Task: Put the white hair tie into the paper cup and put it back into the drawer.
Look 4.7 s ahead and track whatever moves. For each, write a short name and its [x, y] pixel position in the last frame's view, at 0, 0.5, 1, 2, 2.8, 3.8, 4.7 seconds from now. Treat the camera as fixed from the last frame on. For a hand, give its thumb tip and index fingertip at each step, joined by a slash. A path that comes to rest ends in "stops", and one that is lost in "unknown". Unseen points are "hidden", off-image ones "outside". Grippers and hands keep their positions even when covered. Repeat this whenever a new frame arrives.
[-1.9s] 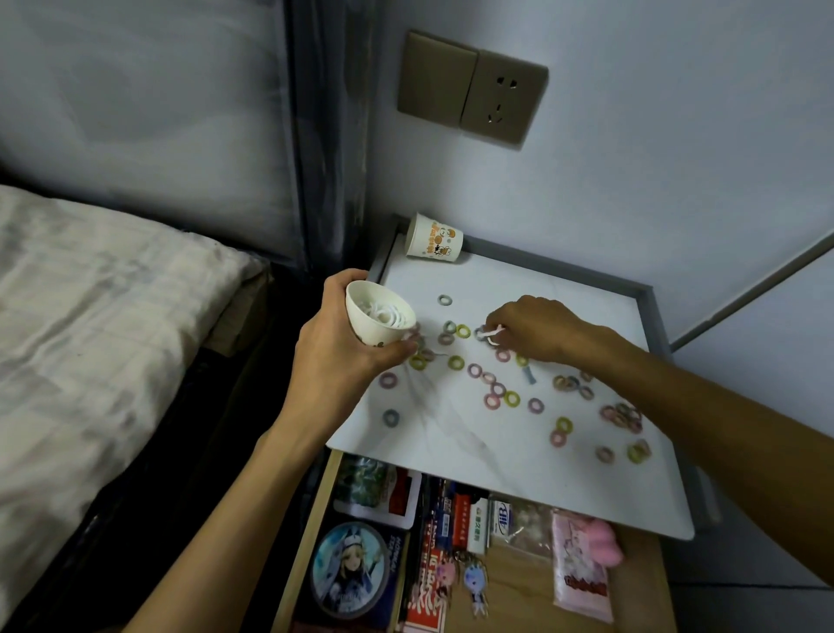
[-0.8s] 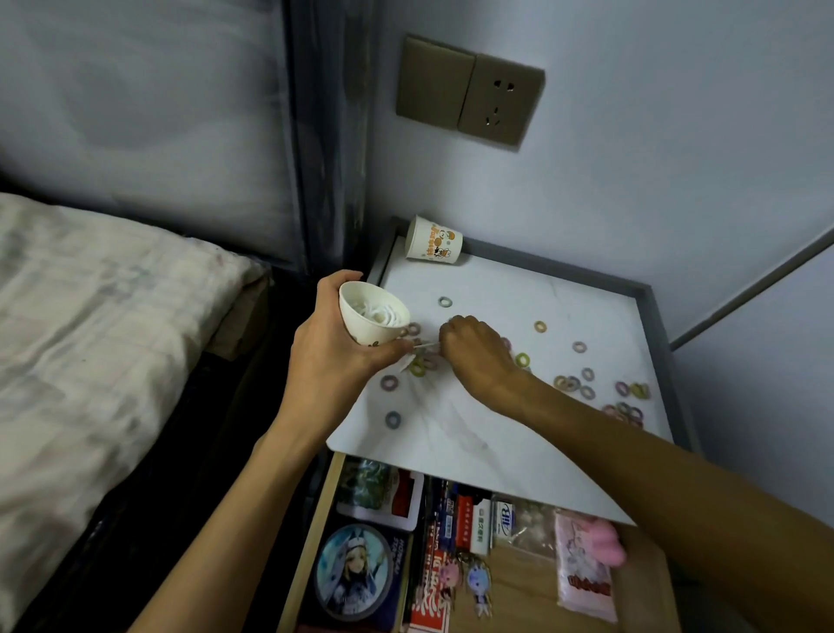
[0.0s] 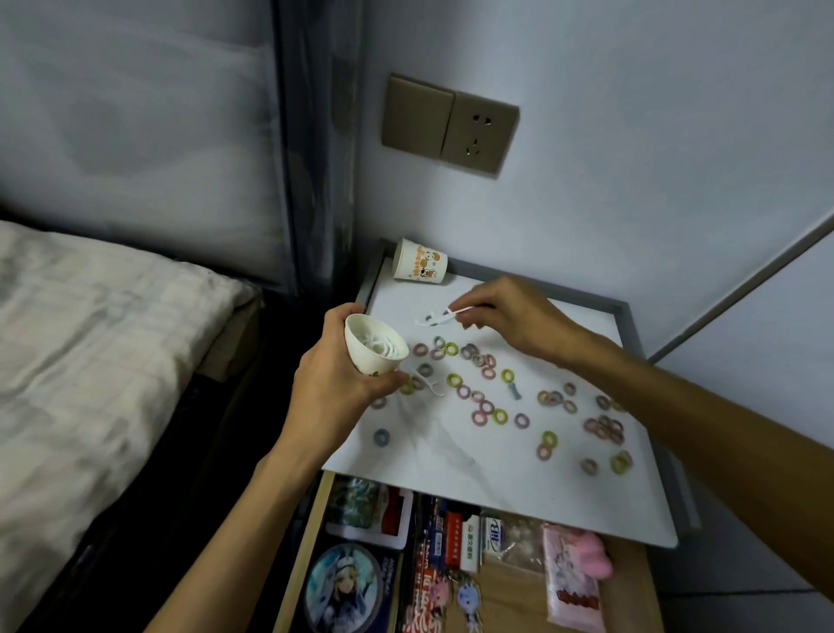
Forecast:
paper cup for white hair ties: [375, 346] [368, 341] [300, 313] [303, 317] [300, 316] [402, 362] outside
white hair ties, second bunch: [427, 384] [427, 384] [427, 384] [359, 348] [386, 358] [413, 360] hidden
left hand: [408, 378]/[367, 307] [402, 374]/[361, 302] [349, 333]/[293, 280] [353, 337]/[295, 281] [350, 337]/[293, 282] [440, 397]/[407, 323] [562, 625]/[547, 612]
right hand: [462, 313]/[451, 308] [401, 314]/[387, 296] [437, 373]/[443, 374] [379, 371]/[375, 370] [399, 358]/[404, 352] [405, 363]/[386, 349] [589, 622]/[571, 626]

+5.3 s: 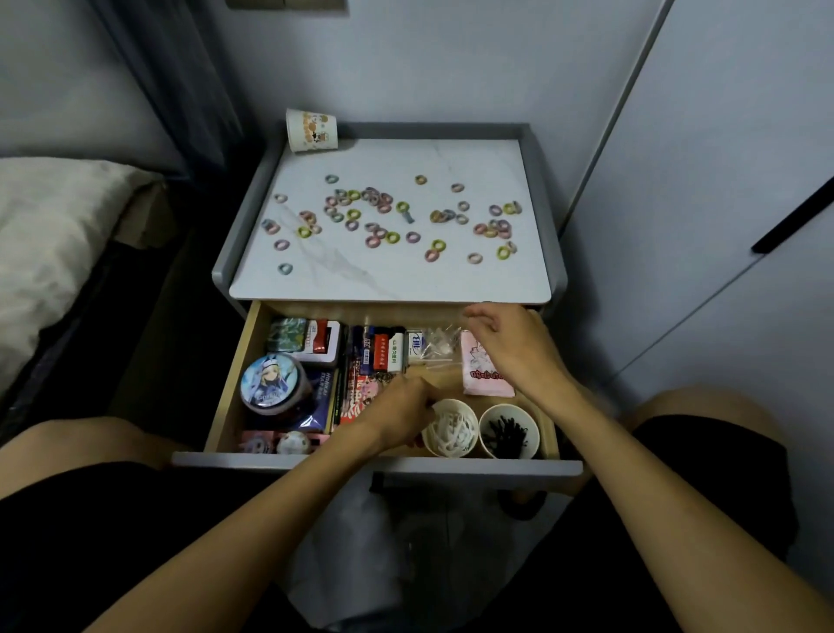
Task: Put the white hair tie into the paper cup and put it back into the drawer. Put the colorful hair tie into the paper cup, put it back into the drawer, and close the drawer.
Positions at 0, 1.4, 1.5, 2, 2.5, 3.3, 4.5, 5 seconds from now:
paper cup for white hair ties: [450, 429] hidden hidden [434, 397] stops
paper cup with orange print: [311, 131] [302, 131] [299, 126] [330, 196] [352, 233] [374, 242] stops
bunch of pink and yellow hair ties: [494, 230] [494, 230] [494, 230] [494, 230] [494, 230] hidden [380, 231] hidden
left hand: [429, 406]/[437, 414] [225, 171]/[224, 164] [225, 169]/[220, 160] [331, 170]/[299, 155] [382, 224]/[340, 166] [399, 266]/[366, 185] stops
right hand: [469, 316]/[463, 309] [310, 152]/[294, 102] [302, 151]/[291, 100] [310, 218]/[323, 180] [482, 206]/[492, 203] [381, 219]/[363, 204] [378, 242]/[359, 224] [464, 257]/[480, 245]

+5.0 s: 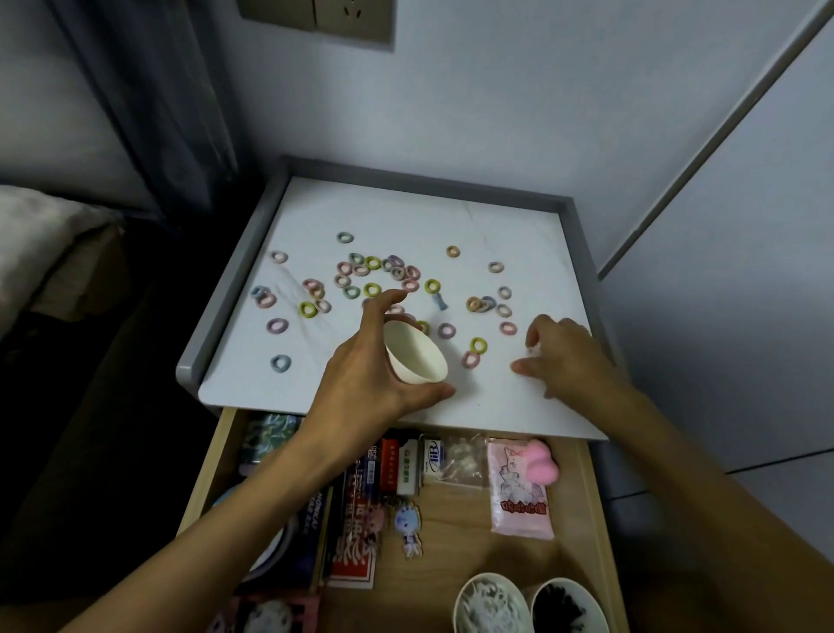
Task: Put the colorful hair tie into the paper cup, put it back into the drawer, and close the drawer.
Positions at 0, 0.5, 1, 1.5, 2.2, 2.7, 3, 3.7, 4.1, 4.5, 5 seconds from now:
paper cup with orange print: [413, 356] [417, 358] [410, 352] [405, 345] [357, 317] [354, 316] [354, 320] [353, 308] [357, 309] [363, 317] [365, 318]
bunch of orange and blue hair ties: [481, 304] [483, 301] [484, 299] [441, 273] hidden hidden hidden hidden hidden hidden hidden
left hand: [451, 391]/[408, 289] [456, 396]/[414, 290] [448, 387]/[403, 283] [447, 377]/[396, 277] [406, 344]/[341, 250] [403, 347]/[338, 247] [403, 350]/[340, 250] [403, 334]/[332, 242] [405, 336]/[340, 244] [411, 348]/[349, 250] [404, 345]/[346, 244]
right hand: [510, 364]/[529, 349] [441, 329]/[429, 310] [472, 307]/[469, 289] [432, 283]/[429, 272] [438, 245]/[442, 249] [428, 303]/[425, 301] [433, 289]/[429, 290] [489, 266]/[496, 258] [487, 340]/[477, 330] [488, 329]/[475, 327] [364, 306]/[336, 290]

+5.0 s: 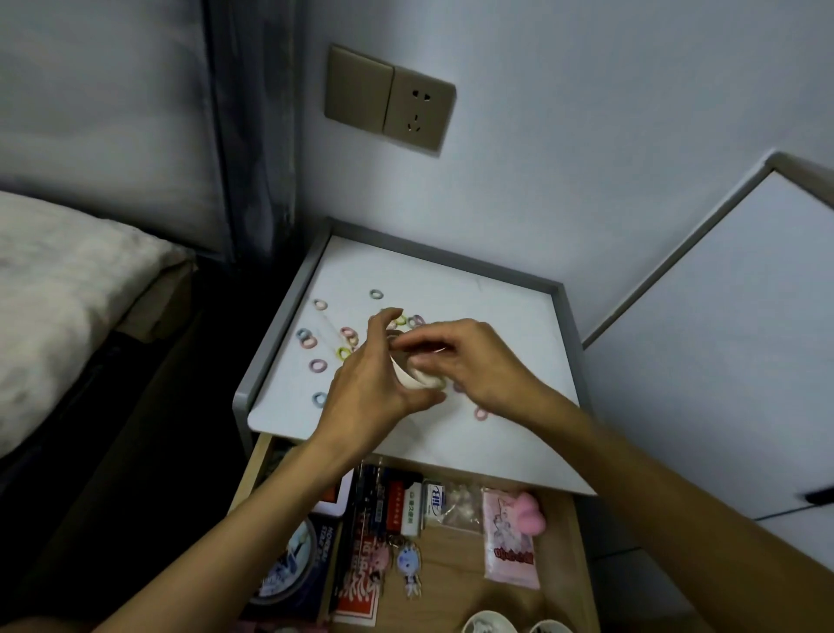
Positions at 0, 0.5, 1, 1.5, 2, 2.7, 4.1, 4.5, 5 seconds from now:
paper cup with orange print: [413, 369] [380, 336] [374, 340] [382, 358] [348, 347] [357, 344] [320, 338] [289, 310] [301, 319]
bunch of pink and purple hair ties: [423, 330] [423, 330] [423, 330] [425, 326] [426, 323] [390, 294] hidden hidden hidden
green hair tie: [377, 294] [377, 294] [377, 294] [377, 294] [377, 294] [377, 294] [377, 294] [377, 294] [371, 310]
left hand: [444, 395]/[404, 308] [423, 364]/[365, 280] [415, 367]/[362, 284] [418, 389]/[372, 303] [385, 376]/[335, 292] [396, 375]/[345, 291] [363, 352]/[305, 274] [336, 331]/[270, 255] [344, 341]/[280, 264]
right hand: [417, 360]/[395, 344] [443, 406]/[462, 372] [423, 377]/[422, 375] [394, 339]/[387, 333] [417, 338]/[425, 322] [388, 306]/[384, 300] [324, 339]/[298, 312] [363, 297]/[370, 283] [375, 316]/[366, 316]

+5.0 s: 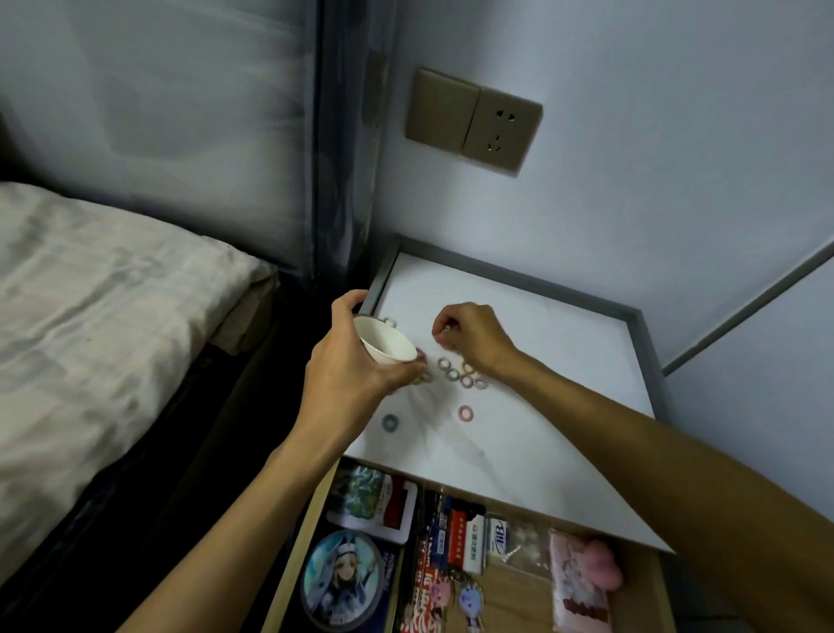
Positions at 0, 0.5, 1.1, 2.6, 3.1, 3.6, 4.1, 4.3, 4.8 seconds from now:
paper cup with orange print: [384, 343] [402, 354] [398, 348] [362, 330] [382, 338] [350, 320] [361, 327] [371, 334] [320, 308]
left hand: [427, 369]/[367, 287] [443, 383]/[385, 296] [441, 377]/[381, 291] [406, 355]/[342, 271] [422, 370]/[367, 278] [393, 346]/[333, 262] [402, 354]/[343, 268] [415, 361]/[357, 273] [366, 333]/[306, 255]
right hand: [446, 338]/[438, 338] [451, 312]/[438, 311] [473, 380]/[470, 378] [452, 378]/[454, 380] [389, 328]/[373, 303] [410, 384]/[416, 374] [448, 337]/[447, 337] [403, 307]/[402, 303] [404, 304]/[398, 302]

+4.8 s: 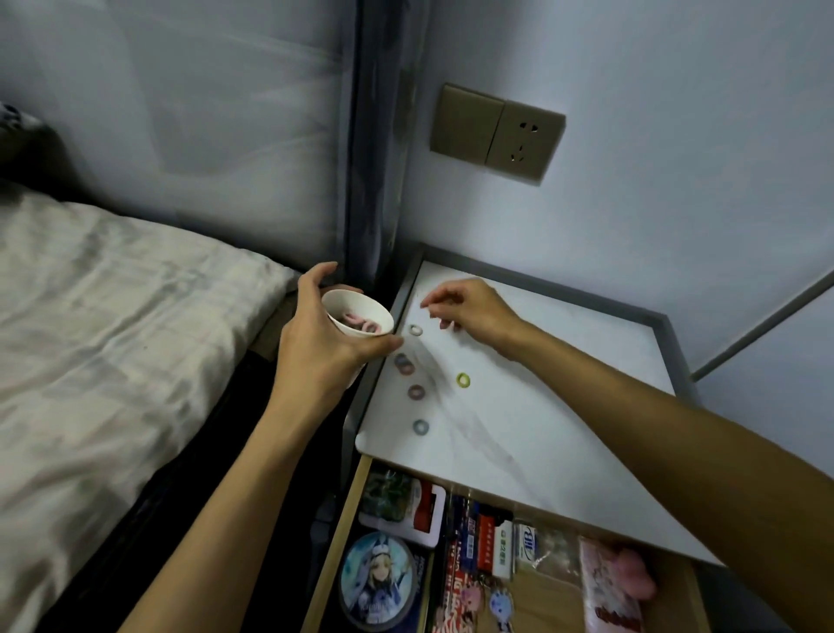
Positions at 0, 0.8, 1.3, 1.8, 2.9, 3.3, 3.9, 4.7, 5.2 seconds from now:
paper cup with orange print: [356, 317] [370, 327] [404, 340] [376, 325] [449, 369] [493, 390] outside outside outside
wooden nightstand drawer: [502, 574] [502, 574] [502, 574] [502, 574] [502, 574] [502, 574] [502, 574] [502, 574] [488, 592]
blue hair tie: [420, 427] [420, 427] [420, 427] [420, 427] [449, 354] hidden hidden hidden hidden
mauve hair tie: [416, 392] [416, 392] [416, 392] [416, 392] [451, 357] hidden hidden hidden hidden
yellow hair tie: [463, 380] [463, 380] [463, 380] [463, 380] [507, 398] [523, 404] hidden hidden hidden
left hand: [400, 340]/[342, 266] [410, 348]/[353, 271] [444, 370]/[392, 284] [417, 348]/[360, 274] [484, 405]/[439, 304] [524, 423]/[478, 317] [581, 577]/[565, 574] outside [521, 628]/[504, 611]
right hand: [432, 312]/[425, 309] [423, 373]/[424, 366] [401, 336]/[390, 319] [437, 396]/[444, 371] [445, 360]/[436, 346] [495, 366]/[495, 352] [586, 572]/[577, 570] outside outside

